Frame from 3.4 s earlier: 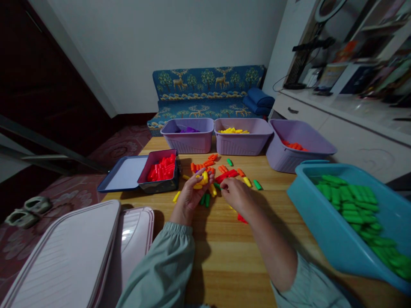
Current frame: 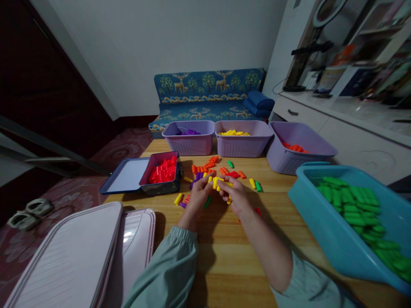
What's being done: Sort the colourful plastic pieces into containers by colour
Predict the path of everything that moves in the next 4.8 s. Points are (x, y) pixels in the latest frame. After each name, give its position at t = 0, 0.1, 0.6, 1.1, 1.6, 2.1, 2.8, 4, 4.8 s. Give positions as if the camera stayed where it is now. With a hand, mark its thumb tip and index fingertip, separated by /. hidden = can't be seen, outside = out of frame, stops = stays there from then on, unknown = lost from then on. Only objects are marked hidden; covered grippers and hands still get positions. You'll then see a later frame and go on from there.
bunch of yellow plastic pieces: (218, 184) (218, 184) (216, 185) (218, 185) (218, 187) (241, 153) (240, 130) hidden hidden
bunch of red plastic pieces: (232, 175) (232, 175) (232, 175) (232, 175) (232, 175) (232, 175) (232, 175) (232, 175) (220, 183)
ribbed red plastic pieces: (245, 216) (245, 216) (245, 216) (245, 216) (245, 216) (245, 216) (245, 216) (231, 205) (227, 201)
left hand: (217, 182)/(216, 175) (217, 180)/(214, 175) (213, 179)/(209, 178) (215, 180)/(217, 174) (210, 176)/(212, 171) (205, 176)/(205, 173) (206, 178)/(206, 174) (214, 194)/(209, 180) (209, 191)/(214, 177)
right hand: (217, 181)/(220, 179) (214, 184)/(218, 180) (214, 183)/(216, 182) (216, 181)/(218, 180) (216, 181)/(218, 183) (240, 142)/(239, 146) (247, 113)/(242, 111) (231, 211)/(225, 191) (232, 184)/(225, 172)

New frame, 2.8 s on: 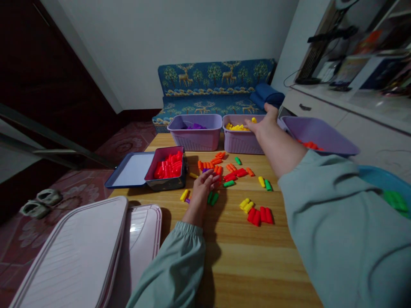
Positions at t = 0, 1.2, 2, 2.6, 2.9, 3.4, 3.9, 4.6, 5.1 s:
bunch of red plastic pieces: (234, 175) (234, 175) (232, 181) (229, 185) (227, 187) (230, 179) (229, 177) (225, 182) (225, 181)
ribbed red plastic pieces: (260, 216) (244, 206) (241, 201) (243, 212) stops
left hand: (214, 175)/(213, 171) (221, 192)/(216, 176) (216, 188)/(222, 174) (216, 189)/(221, 181) (212, 186)/(218, 181) (218, 181)/(218, 173) (216, 175)/(215, 177) (214, 178)/(217, 179) (220, 172)/(221, 171)
right hand: (259, 106)/(253, 104) (240, 209)/(233, 189) (241, 181)/(232, 169) (235, 190)/(223, 178) (229, 190)/(222, 182) (228, 182)/(227, 175) (223, 179)/(223, 172) (227, 184)/(224, 179) (220, 180)/(212, 169)

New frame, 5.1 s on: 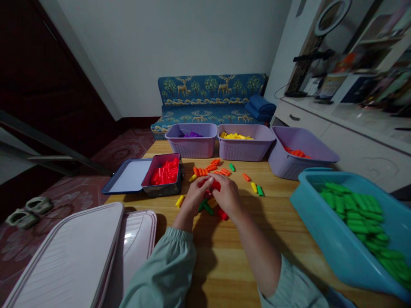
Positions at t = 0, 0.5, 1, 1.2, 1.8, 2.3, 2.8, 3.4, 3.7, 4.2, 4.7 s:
bunch of red plastic pieces: (215, 185) (212, 182) (212, 183) (206, 186) (171, 166) (169, 169) hidden hidden hidden hidden hidden
bunch of orange plastic pieces: (211, 169) (211, 169) (211, 169) (211, 169) (211, 169) (211, 169) (211, 169) (211, 169) (211, 169) (215, 170) (220, 170)
left hand: (213, 178)/(215, 177) (210, 179)/(209, 177) (210, 178)/(213, 179) (206, 174)/(214, 178) (169, 162)/(170, 159) (178, 165)/(176, 158) (209, 212)/(212, 192) (207, 192)/(215, 186) (217, 198)/(227, 195) (204, 177)/(205, 168) (221, 170)/(223, 163)
right hand: (214, 186)/(206, 175) (210, 185)/(210, 171) (214, 176)/(219, 172) (209, 178)/(209, 175) (223, 173)/(219, 178) (227, 172)/(223, 177) (247, 186)/(242, 176) (231, 189)/(230, 186) (227, 187)/(221, 180) (223, 188)/(220, 185) (223, 186)/(224, 186)

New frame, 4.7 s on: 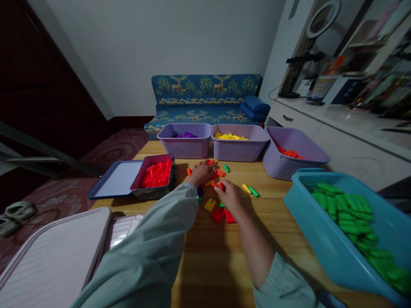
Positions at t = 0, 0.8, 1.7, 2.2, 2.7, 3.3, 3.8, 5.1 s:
bunch of orange plastic pieces: (213, 172) (212, 179) (222, 183) (221, 185) (223, 186) (221, 186) (212, 186) (214, 187)
left hand: (215, 171)/(217, 163) (208, 184)/(210, 182) (199, 182)/(201, 177) (204, 187)/(204, 186) (214, 199)/(213, 190) (216, 198)/(215, 197) (202, 180)/(203, 183) (206, 182)/(205, 180)
right hand: (217, 187)/(218, 188) (216, 182)/(219, 184) (226, 175)/(226, 178) (222, 177)/(223, 179) (224, 177)/(225, 177) (221, 178)/(222, 178) (212, 181)/(213, 180) (215, 177)/(214, 179)

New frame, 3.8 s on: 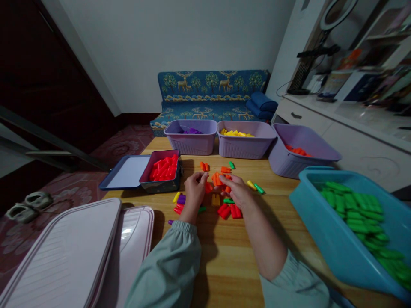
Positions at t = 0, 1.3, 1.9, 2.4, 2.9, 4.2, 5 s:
bunch of orange plastic pieces: hidden hidden hidden hidden hidden (223, 166) (217, 180)
left hand: (208, 175)/(209, 178) (212, 177)/(211, 175) (215, 184)/(216, 179) (214, 184)/(216, 179) (212, 185)/(217, 180) (204, 183)/(209, 178) (208, 182)/(211, 179)

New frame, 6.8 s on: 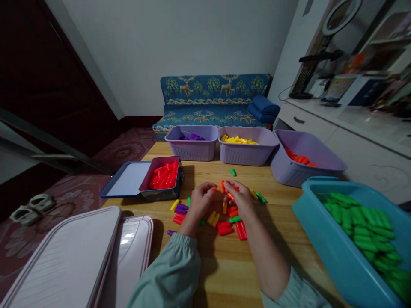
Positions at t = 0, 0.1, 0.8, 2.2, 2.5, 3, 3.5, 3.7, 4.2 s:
bunch of orange plastic pieces: (225, 188) (217, 190) (221, 189) (211, 190) (214, 191) (214, 188) (216, 189) (218, 189) (264, 164)
left hand: (213, 190)/(217, 189) (208, 183)/(215, 184) (215, 188)/(213, 182) (202, 179)/(211, 177) (205, 179)/(214, 179) (206, 179)/(213, 177) (216, 185)/(216, 178) (212, 182)/(216, 179) (215, 185)/(214, 184)
right hand: (224, 183)/(225, 186) (220, 186)/(220, 188) (222, 190)/(225, 180) (208, 198)/(211, 185) (209, 198)/(212, 187) (211, 194)/(215, 182) (213, 194)/(213, 184) (212, 191)/(214, 184) (266, 157)/(264, 161)

